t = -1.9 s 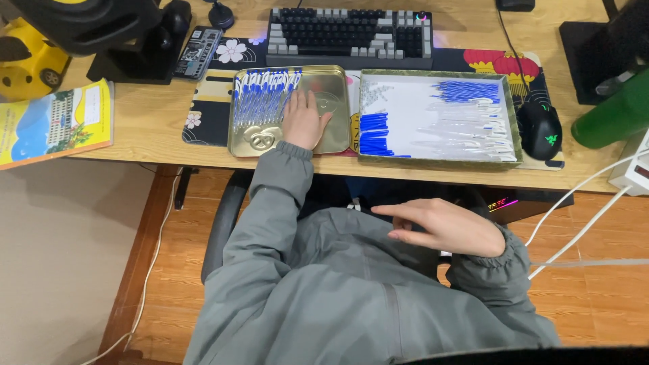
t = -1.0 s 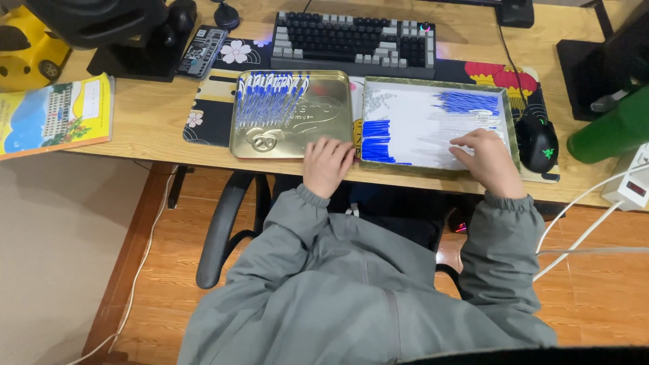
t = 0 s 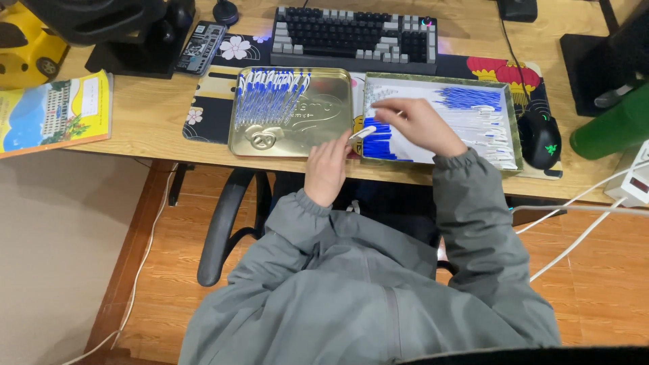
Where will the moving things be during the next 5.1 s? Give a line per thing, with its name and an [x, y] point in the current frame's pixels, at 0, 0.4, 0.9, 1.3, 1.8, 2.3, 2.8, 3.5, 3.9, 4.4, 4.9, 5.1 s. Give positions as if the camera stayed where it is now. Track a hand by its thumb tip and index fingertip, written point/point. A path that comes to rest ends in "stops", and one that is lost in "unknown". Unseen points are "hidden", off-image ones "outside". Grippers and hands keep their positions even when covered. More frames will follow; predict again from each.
clear pen barrel with white clip: [351, 140] [354, 138] [358, 140] [359, 146] [371, 160] [370, 160] [375, 154] [387, 136] [390, 134] [385, 127] [381, 125] [380, 124]
left hand: [346, 148]/[350, 130] [351, 148]/[353, 132] [356, 151]/[358, 135] [363, 153]/[359, 137] [376, 166]/[371, 158] [374, 165]/[372, 159] [375, 159]/[375, 151] [384, 142]/[389, 131] [388, 140]/[393, 129] [384, 134]/[389, 123] [379, 132]/[383, 121] [378, 132]/[382, 121]
right hand: [377, 109]/[371, 104] [386, 101]/[387, 98] [380, 95]/[377, 91] [399, 97]/[396, 89] [397, 152]/[398, 143] [393, 154]/[392, 149] [397, 148]/[395, 143] [430, 127]/[425, 121] [455, 120]/[460, 113] [458, 110]/[458, 109] [463, 95]/[462, 96] [465, 94]/[465, 99]

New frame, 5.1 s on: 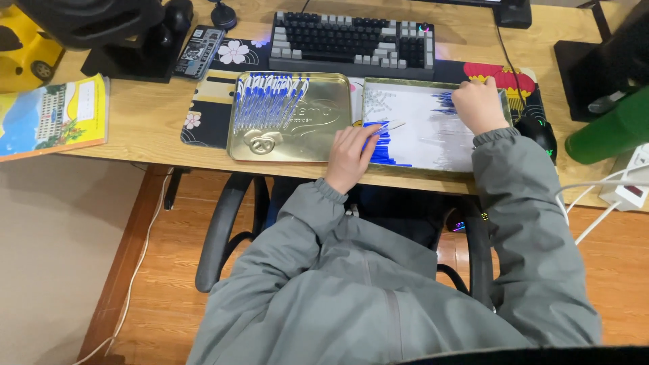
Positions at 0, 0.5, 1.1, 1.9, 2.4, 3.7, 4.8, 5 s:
clear pen barrel with white clip: [379, 131] [381, 138] [378, 140] [381, 143] [380, 143] [376, 135] [373, 134] [364, 126]
blue ink refill: hidden [437, 141] [442, 129] [446, 127] [435, 131] hidden hidden hidden
left hand: [377, 139]/[381, 128] [378, 145]/[379, 134] [378, 146]/[379, 136] [380, 147]/[381, 138] [381, 149]/[382, 139] [374, 142]/[373, 133] [372, 140]/[371, 131] [363, 134]/[361, 125]
right hand: [462, 100]/[462, 105] [451, 110]/[443, 106] [413, 139]/[410, 134] [419, 135]/[416, 133] [408, 139]/[403, 143] [391, 141]/[392, 136] [376, 131]/[376, 128] [379, 126]/[376, 122]

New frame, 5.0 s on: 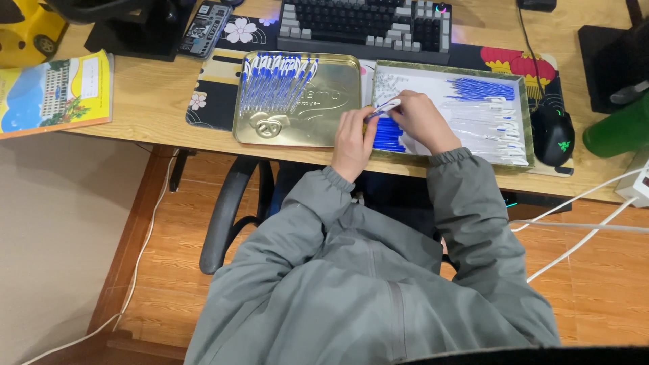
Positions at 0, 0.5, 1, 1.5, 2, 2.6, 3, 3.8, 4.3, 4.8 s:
clear pen barrel with white clip: [377, 111] [378, 112] [377, 112] [382, 123] [390, 129] [392, 132] [392, 135] [382, 149] [378, 138] [385, 145]
blue pen plunger: hidden hidden hidden [432, 121] [427, 132] [431, 135] [423, 138] [409, 150] [417, 135] [416, 146]
left hand: [376, 119]/[374, 110] [376, 119]/[376, 110] [377, 119]/[374, 110] [389, 130]/[383, 121] [393, 134]/[388, 126] [395, 137]/[389, 128] [397, 139]/[391, 131] [388, 152]/[383, 144] [381, 143]/[375, 135] [389, 148]/[383, 141]
right hand: [392, 111]/[389, 107] [392, 110]/[386, 102] [402, 95]/[395, 92] [432, 132]/[428, 115] [422, 133]/[419, 126] [421, 135]/[420, 129] [418, 140]/[415, 135] [408, 155]/[407, 147] [431, 138]/[431, 128] [412, 149]/[409, 142]

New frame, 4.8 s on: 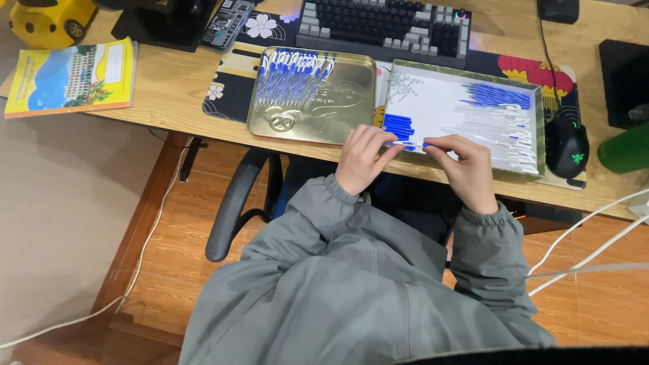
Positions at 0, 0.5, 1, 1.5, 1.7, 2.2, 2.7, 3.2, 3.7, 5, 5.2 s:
clear pen barrel with white clip: [398, 143] [395, 140] [396, 142] [396, 144] [398, 147] [405, 145] [403, 144] [398, 143] [407, 154] [403, 149] [403, 147]
left hand: [401, 146]/[396, 139] [398, 146]/[392, 137] [399, 146]/[393, 140] [399, 147]/[394, 140] [402, 151]/[396, 143] [403, 149]/[405, 140] [397, 146]/[400, 139] [398, 146]/[400, 136] [407, 158]/[410, 144] [402, 154]/[405, 140] [403, 152]/[405, 141]
right hand: [424, 149]/[422, 141] [431, 144]/[428, 140] [429, 146]/[426, 142] [425, 147]/[422, 145] [426, 151]/[424, 148] [430, 147]/[428, 145] [431, 148]/[428, 145] [430, 144]/[425, 147] [427, 149]/[425, 147] [426, 155]/[423, 162] [431, 160]/[425, 165]

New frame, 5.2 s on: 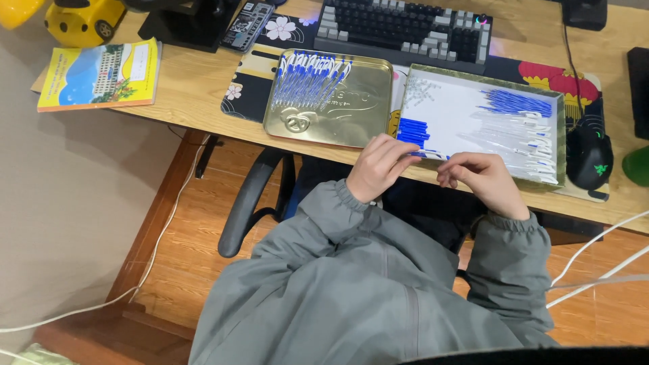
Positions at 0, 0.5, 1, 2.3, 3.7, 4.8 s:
clear pen barrel with white clip: [418, 152] [419, 151] [344, 83] stops
clear pen barrel with white clip: hidden hidden hidden hidden [381, 110] [405, 161]
left hand: [418, 157]/[420, 146] [414, 153]/[416, 144] [363, 109]/[357, 95] [390, 141]/[395, 129] [369, 131]/[376, 115] [411, 169]/[409, 160]
right hand: [446, 167]/[439, 171] [434, 185]/[423, 181] [433, 181]/[419, 175] [481, 146]/[485, 137] [440, 91]/[433, 92] [434, 164]/[435, 158]

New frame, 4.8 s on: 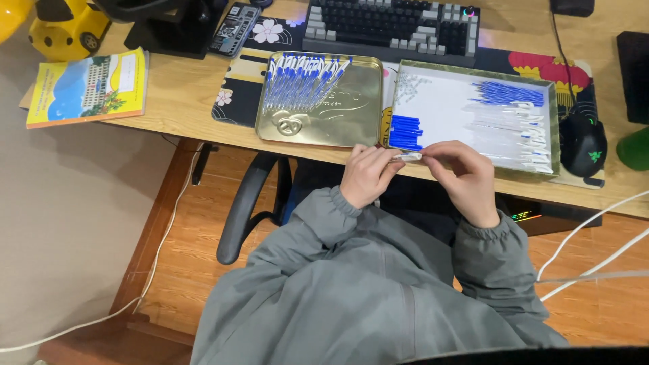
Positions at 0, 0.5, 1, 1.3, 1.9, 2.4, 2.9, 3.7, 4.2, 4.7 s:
clear pen barrel with white clip: [398, 157] [398, 165] [400, 163] [397, 160] [381, 145] [370, 137] [381, 139] [380, 145] [379, 150] [378, 158]
blue ink refill: hidden hidden hidden hidden hidden hidden hidden [540, 60] [486, 131] [432, 141]
left hand: [404, 165]/[401, 156] [406, 167]/[416, 148] [409, 166]/[416, 147] [408, 163]/[414, 148] [388, 149]/[383, 142] [377, 140]/[374, 136] [388, 143]/[385, 140] [392, 148]/[379, 151] [393, 153]/[379, 155] [400, 164]/[370, 168]
right hand: [426, 159]/[427, 153] [423, 163]/[424, 158] [425, 160]/[425, 154] [422, 158]/[420, 150] [414, 122]/[413, 117] [436, 118]/[434, 114] [515, 91]/[513, 100] [528, 87]/[542, 60] [479, 127]/[478, 117] [435, 143]/[427, 137]

